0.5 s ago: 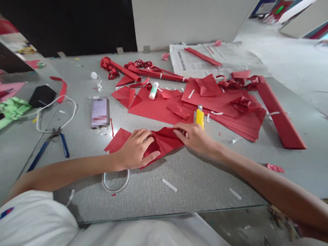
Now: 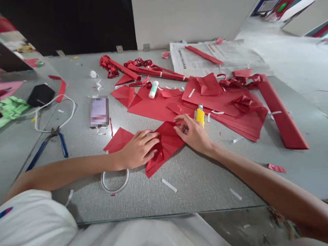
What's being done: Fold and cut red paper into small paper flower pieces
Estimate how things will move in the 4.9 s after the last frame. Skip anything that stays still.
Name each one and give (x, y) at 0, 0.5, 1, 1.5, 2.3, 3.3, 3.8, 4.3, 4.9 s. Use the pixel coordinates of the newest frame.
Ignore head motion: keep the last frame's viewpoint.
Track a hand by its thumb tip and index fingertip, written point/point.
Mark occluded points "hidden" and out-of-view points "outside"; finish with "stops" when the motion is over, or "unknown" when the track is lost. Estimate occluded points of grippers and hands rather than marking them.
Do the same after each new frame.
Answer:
left hand: (153, 148)/(160, 143) (151, 147)/(161, 141) (149, 144)/(158, 143) (154, 152)/(162, 150) (157, 154)/(161, 151) (152, 155)/(162, 151) (153, 157)/(163, 152) (153, 156)/(161, 151) (152, 144)/(164, 138)
right hand: (174, 127)/(172, 123) (179, 126)/(170, 122) (181, 141)/(175, 148) (174, 134)/(170, 138) (168, 131)/(166, 132) (175, 130)/(175, 134) (177, 132)/(180, 135) stops

